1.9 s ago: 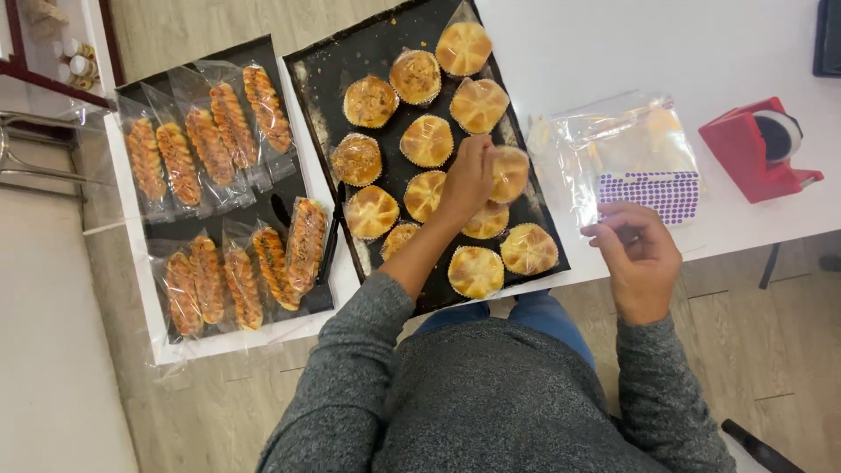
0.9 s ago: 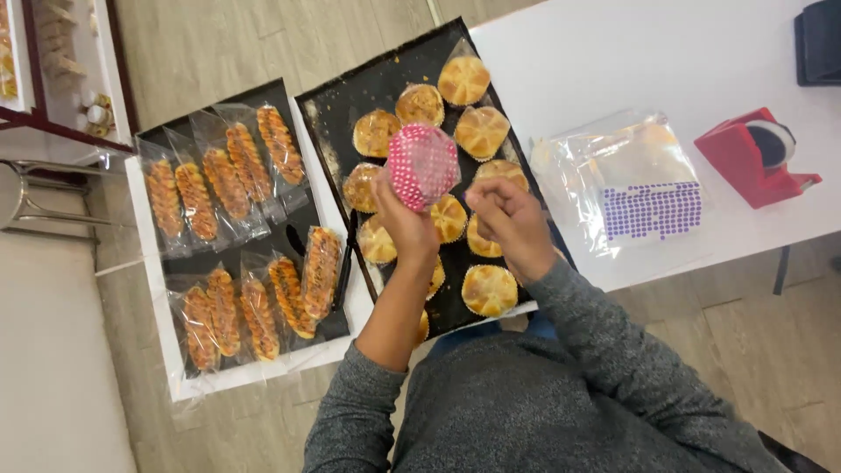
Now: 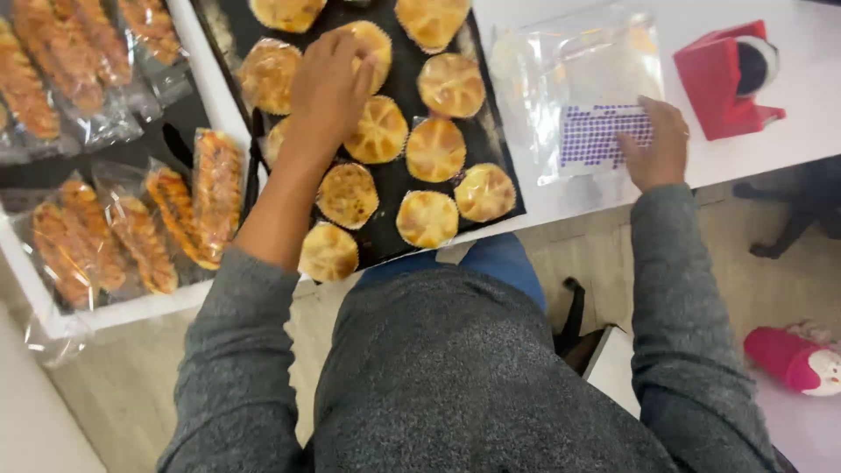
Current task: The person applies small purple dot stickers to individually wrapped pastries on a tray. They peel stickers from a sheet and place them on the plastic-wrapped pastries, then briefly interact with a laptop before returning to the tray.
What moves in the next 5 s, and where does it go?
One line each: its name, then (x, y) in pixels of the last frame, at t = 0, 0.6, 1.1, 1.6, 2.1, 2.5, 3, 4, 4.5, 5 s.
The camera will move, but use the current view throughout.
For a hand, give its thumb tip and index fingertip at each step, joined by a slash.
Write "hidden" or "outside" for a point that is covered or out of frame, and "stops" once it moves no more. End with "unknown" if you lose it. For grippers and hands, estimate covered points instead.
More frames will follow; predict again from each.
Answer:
sheet of purple dot stickers: (606, 135) (589, 141) (604, 154) (547, 195) (486, 221) (493, 226) (519, 221) (503, 218) (504, 231) (539, 172)
left hand: (367, 59)/(364, 60) (570, 136)/(571, 114) (567, 164)/(588, 139) (520, 182)/(528, 163) (469, 209)/(472, 192) (486, 215)/(478, 196) (508, 214)/(503, 201) (493, 184)/(485, 228) (502, 175)/(494, 234) (541, 147)/(538, 162)
right hand: (621, 133)/(639, 101) (585, 140)/(592, 117) (607, 138)/(608, 128) (552, 162)/(554, 154) (493, 182)/(490, 178) (491, 179)/(483, 183) (510, 180)/(503, 180) (510, 183)/(519, 145) (520, 183)/(521, 177) (594, 144)/(657, 65)

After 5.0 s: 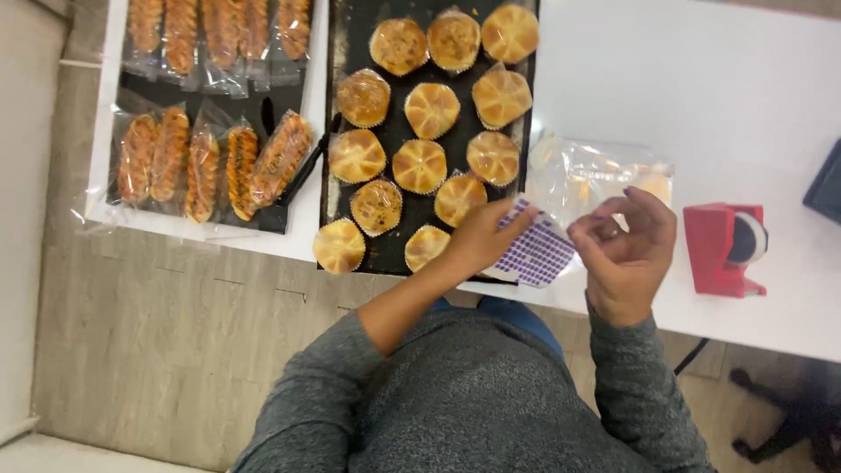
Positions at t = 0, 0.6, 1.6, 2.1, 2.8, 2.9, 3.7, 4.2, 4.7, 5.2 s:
sheet of purple dot stickers: (532, 246) (589, 274) stops
wrapped crumb-topped round pastry: (363, 97) (360, 106) (380, 102) (370, 106) stops
wrapped star-patterned round pastry: (501, 96) (501, 96) (501, 96) (501, 96) (533, 105) (543, 109) (499, 109) stops
wrapped crumb-topped round pastry: (398, 46) (398, 46) (398, 46) (398, 46) (398, 46) (398, 46) (398, 46) (369, 16) (379, 83) (374, 40)
left hand: (534, 218)/(530, 231) (337, 104)/(338, 83) (342, 75)/(349, 77) (463, 83)/(461, 53) (506, 90)/(520, 84) (515, 97)/(537, 89) (461, 55)/(460, 51) outside (331, 56)/(358, 56) (368, 39)/(371, 12)
right hand: (576, 233)/(638, 190) (605, 256)/(648, 222) (511, 196)/(571, 159) (631, 267)/(686, 250) (617, 130)/(677, 80) (605, 117)/(667, 64) (613, 154)/(616, 126) (476, 152)/(476, 147) (397, 71)/(403, 64) (621, 273)/(626, 265)

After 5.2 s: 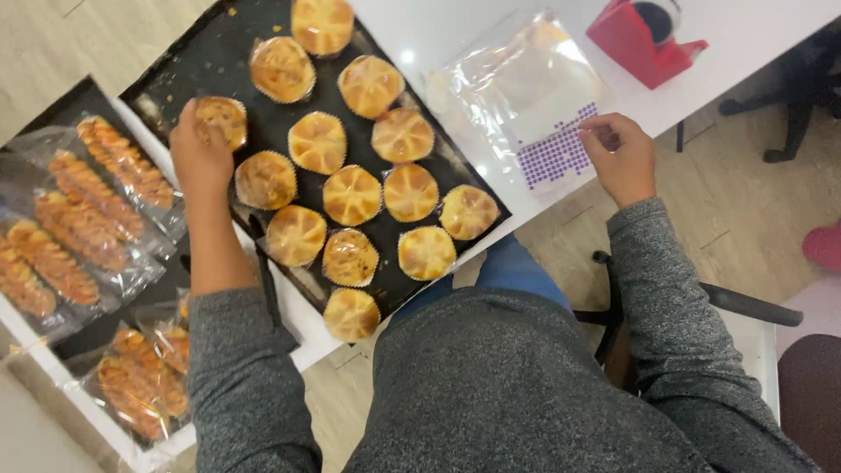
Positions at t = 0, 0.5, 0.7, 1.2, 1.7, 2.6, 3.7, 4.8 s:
sheet of purple dot stickers: (557, 152) (561, 153) (571, 148) (587, 145) (597, 149) (542, 144) (539, 128) (525, 122)
wrapped crumb-topped round pastry: (282, 70) (282, 70) (282, 70) (282, 70) (282, 70) (282, 70) (291, 72) (333, 191)
left hand: (213, 126)/(193, 103) (537, 158)/(540, 145) (550, 150)/(546, 134) (563, 137)/(569, 123) (570, 121)/(569, 116) (520, 120)/(522, 115) (278, 59)/(267, 57) (290, 195)/(242, 210)
right hand: (583, 134)/(582, 124) (557, 138)/(551, 135) (558, 143)/(551, 133) (575, 120)/(566, 114) (571, 119)/(560, 116) (532, 114)/(529, 109) (537, 108)/(533, 106) (528, 92)/(522, 89)

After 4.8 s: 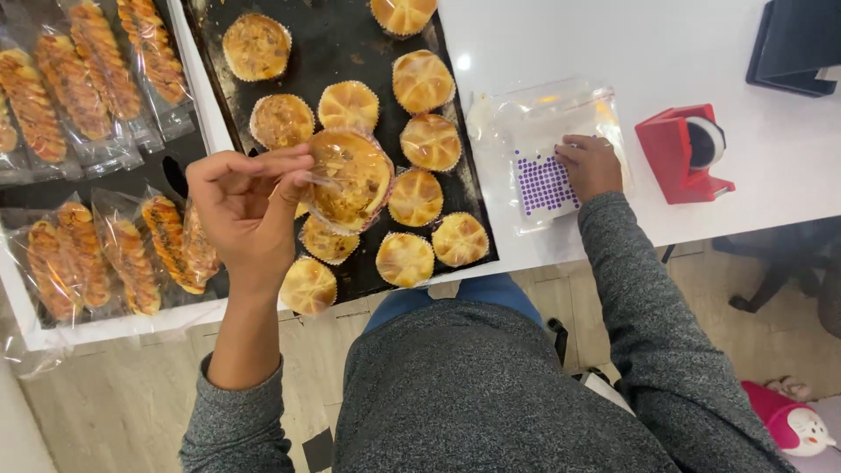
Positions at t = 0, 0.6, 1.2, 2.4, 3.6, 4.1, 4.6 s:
sheet of purple dot stickers: (547, 181) (549, 177) (544, 179) (549, 181) (562, 186) (563, 186) (554, 192)
wrapped crumb-topped round pastry: (346, 179) (312, 225) (396, 253) (363, 292) (335, 283) stops
left hand: (304, 170)/(252, 166) (267, 217)/(220, 212) (366, 252)/(319, 261) (326, 294)/(283, 308) (296, 281)/(251, 286) stops
right hand: (561, 155)/(557, 149) (560, 151)/(558, 144) (553, 151)/(552, 147) (554, 160)/(554, 155) (537, 183)/(533, 178) (539, 184)/(540, 182) (571, 162)/(569, 158)

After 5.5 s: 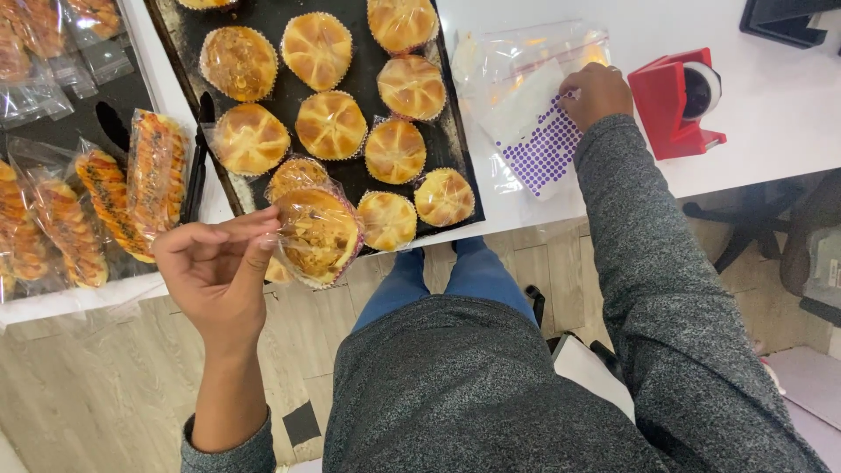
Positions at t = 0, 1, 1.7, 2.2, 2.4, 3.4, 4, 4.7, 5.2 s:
sheet of purple dot stickers: (543, 147) (537, 144) (546, 157) (543, 153) (539, 154) (537, 161) (537, 163) (539, 165) (551, 142)
wrapped crumb-topped round pastry: (317, 236) (329, 237) (325, 238) (324, 247) (330, 251) (343, 255) (345, 257) (353, 255) (356, 256)
left hand: (268, 238)/(220, 240) (280, 240)/(234, 241) (277, 240)/(231, 244) (276, 250)/(229, 253) (280, 254)/(232, 259) (291, 260)/(248, 259) (294, 260)/(249, 263) (302, 261)/(259, 261) (304, 261)/(262, 264)
right hand: (561, 98)/(563, 97) (556, 100)/(558, 94) (565, 113)/(569, 111) (566, 108)/(572, 111) (567, 106)/(564, 110) (567, 122)/(563, 107) (562, 112)/(557, 122) (563, 123)/(557, 122) (510, 160)/(503, 160)

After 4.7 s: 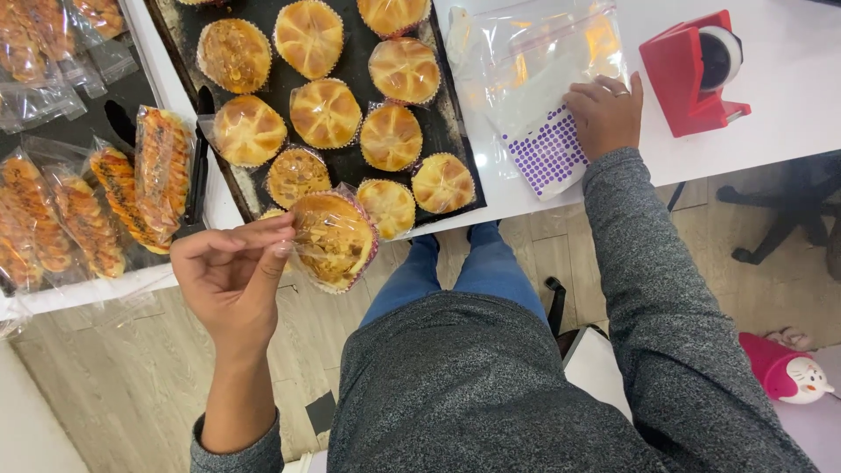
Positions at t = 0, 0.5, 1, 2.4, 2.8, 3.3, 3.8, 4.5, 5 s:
sheet of purple dot stickers: (548, 150) (559, 124) (573, 115) (565, 146) (565, 146) (565, 146) (565, 146) (565, 146) (593, 137)
wrapped crumb-topped round pastry: (334, 239) (337, 241) (340, 241) (517, 166) (479, 183) (488, 150) outside outside outside
left hand: (282, 245)/(237, 245) (285, 246)/(240, 248) (290, 248)/(245, 251) (438, 208)/(437, 202) (441, 198)/(440, 195) (432, 199)/(440, 167) (321, 269)/(313, 228) (333, 299)/(352, 288) (564, 166)/(544, 128)
right hand: (571, 103)/(565, 102) (515, 145)/(507, 144) (507, 159)/(506, 155) (549, 140)/(472, 145) (523, 137)/(440, 136) (508, 139)/(424, 135) outside (445, 23)/(435, 19) (565, 174)/(583, 144)

